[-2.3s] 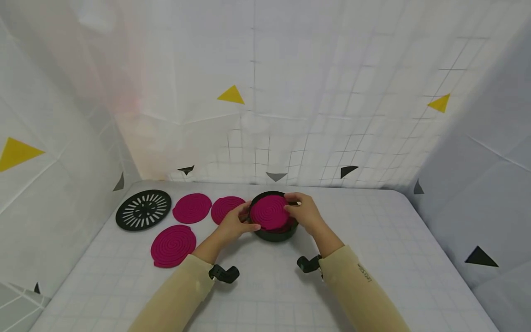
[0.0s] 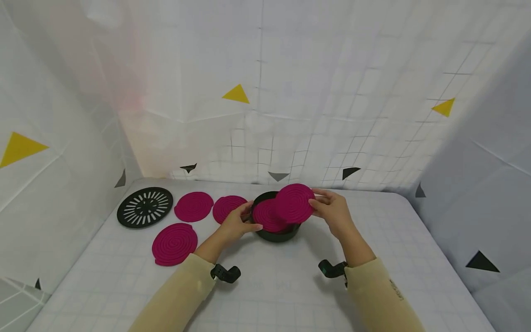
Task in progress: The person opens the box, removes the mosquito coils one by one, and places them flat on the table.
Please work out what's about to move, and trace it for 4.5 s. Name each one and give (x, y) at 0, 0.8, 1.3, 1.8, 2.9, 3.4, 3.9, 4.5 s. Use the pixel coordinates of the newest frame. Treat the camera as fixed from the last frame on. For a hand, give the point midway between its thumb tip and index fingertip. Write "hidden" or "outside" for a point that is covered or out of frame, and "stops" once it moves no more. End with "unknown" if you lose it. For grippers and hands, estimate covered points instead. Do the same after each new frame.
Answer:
magenta spiral mosquito coil: (295, 203) (319, 192) (321, 199) (319, 205) (323, 208) (326, 210) (324, 211) (321, 212)
right hand: (316, 195) (340, 189) (340, 196) (338, 199) (342, 205) stops

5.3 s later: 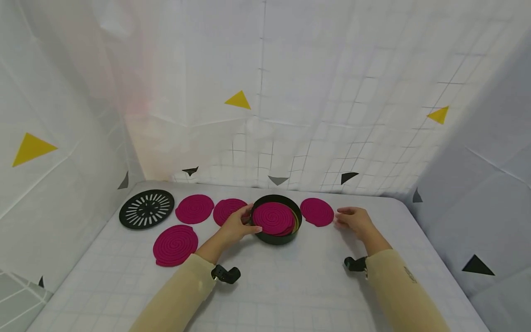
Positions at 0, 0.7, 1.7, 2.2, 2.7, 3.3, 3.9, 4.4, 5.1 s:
right hand: (343, 213) (340, 212) (316, 208) (298, 208) (289, 206) (286, 206) (285, 206) (288, 204) (288, 203)

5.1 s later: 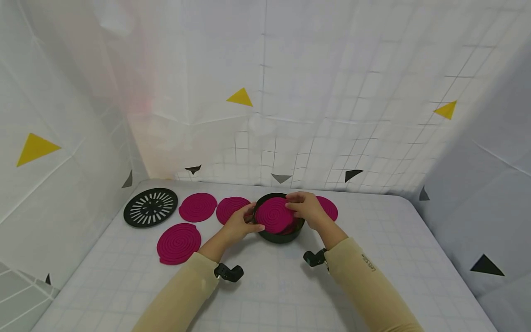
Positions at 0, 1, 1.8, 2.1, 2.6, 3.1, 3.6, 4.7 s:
magenta spiral mosquito coil: (275, 215) (275, 213) (288, 203) (302, 198) (326, 198) (344, 198) (354, 201) (358, 209)
right hand: (291, 201) (289, 203) (306, 191) (321, 188) (347, 188) (365, 193) (374, 196) (380, 208)

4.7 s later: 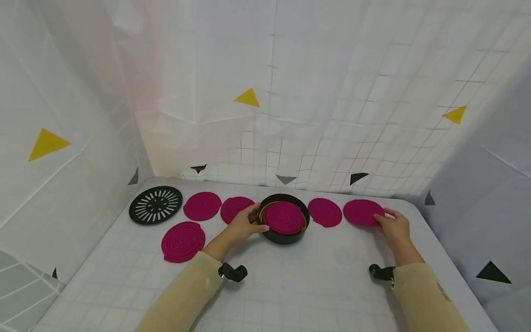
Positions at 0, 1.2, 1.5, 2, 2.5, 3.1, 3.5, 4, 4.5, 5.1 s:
right hand: (385, 212) (386, 223) (388, 226) (388, 225) (389, 224) (382, 222) (369, 219) (351, 216) (329, 214) (309, 209)

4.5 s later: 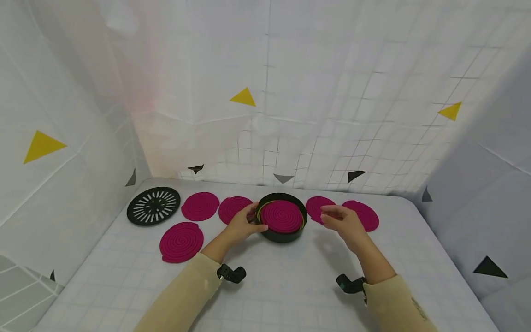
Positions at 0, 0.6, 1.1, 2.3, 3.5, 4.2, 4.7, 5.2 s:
right hand: (327, 212) (306, 207) (296, 204) (287, 203) unknown

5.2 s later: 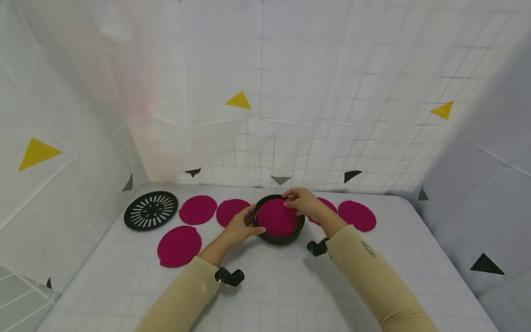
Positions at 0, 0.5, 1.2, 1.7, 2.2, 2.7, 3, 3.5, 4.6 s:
magenta spiral mosquito coil: (277, 217) (277, 217) (277, 216) (277, 216) (279, 214) (286, 213) (291, 211) (304, 207) (340, 205)
right hand: (288, 201) (288, 202) (288, 204) (289, 204) (291, 202) (299, 200) (306, 198) (320, 194) (360, 196)

